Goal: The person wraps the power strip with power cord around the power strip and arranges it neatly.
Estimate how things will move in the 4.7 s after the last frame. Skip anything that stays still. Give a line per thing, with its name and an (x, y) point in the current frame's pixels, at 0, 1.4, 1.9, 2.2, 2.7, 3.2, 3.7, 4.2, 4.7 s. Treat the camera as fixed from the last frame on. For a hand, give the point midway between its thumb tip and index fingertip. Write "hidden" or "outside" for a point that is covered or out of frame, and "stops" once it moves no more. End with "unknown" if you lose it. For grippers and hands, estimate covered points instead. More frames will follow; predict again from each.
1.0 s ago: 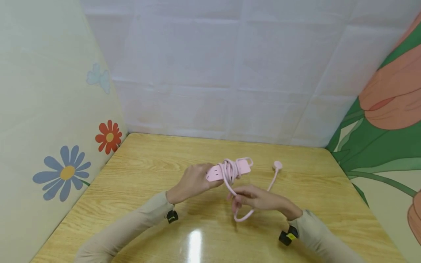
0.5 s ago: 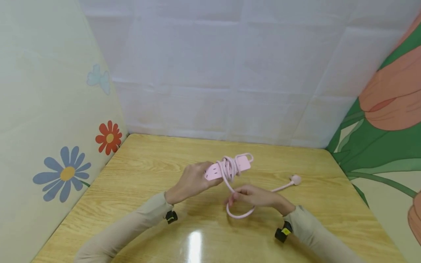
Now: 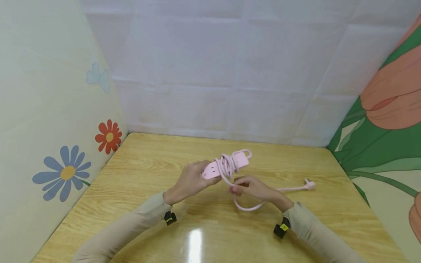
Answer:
pink power strip with cord: (224, 166) (229, 166) (233, 172) (234, 172) (241, 201) (240, 200) (238, 208) (234, 200) (231, 198)
left hand: (219, 174) (224, 174) (228, 179) (229, 180) (233, 203) (232, 203) (229, 208) (226, 202) (223, 201)
right hand: (234, 192) (238, 183) (237, 188) unknown

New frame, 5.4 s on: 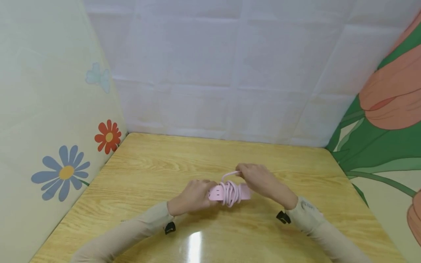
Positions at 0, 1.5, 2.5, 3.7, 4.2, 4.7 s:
pink power strip with cord: (228, 193) (217, 162) (219, 153) (232, 168) (238, 187) (237, 190)
left hand: (220, 198) (212, 170) (216, 163) (224, 179) (227, 192) (225, 195)
right hand: (239, 176) (232, 177) (229, 182) (234, 183) (241, 183) (239, 184)

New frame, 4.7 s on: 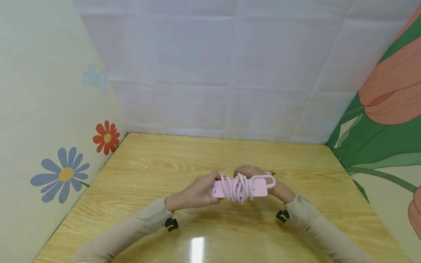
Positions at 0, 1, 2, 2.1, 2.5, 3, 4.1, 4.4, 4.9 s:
pink power strip with cord: (237, 188) (234, 200) (229, 204) (229, 202) (228, 197) (225, 192) (221, 180) (222, 177) (222, 174)
left hand: (224, 194) (220, 201) (217, 207) (217, 205) (218, 203) (215, 198) (214, 187) (215, 185) (216, 183)
right hand: (239, 183) (242, 181) (246, 176) (246, 173) (245, 172) (243, 174) (236, 183) (238, 186) (238, 191)

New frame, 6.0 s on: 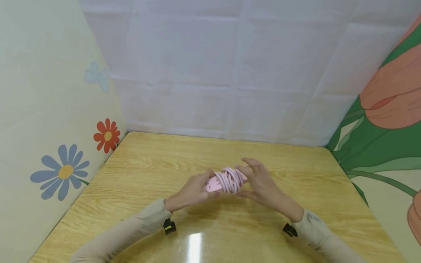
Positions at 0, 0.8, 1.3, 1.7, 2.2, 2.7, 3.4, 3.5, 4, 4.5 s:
pink power strip with cord: (226, 180) (228, 187) (231, 184) (236, 182) (236, 180) (236, 182) (235, 179) (235, 179) (232, 176) hidden
left hand: (221, 189) (223, 194) (223, 188) (219, 187) (219, 189) (222, 186) (223, 180) (223, 179) (221, 171) unknown
right hand: (239, 184) (237, 189) (242, 186) (248, 183) (249, 182) (245, 185) (247, 168) (247, 168) (244, 173) unknown

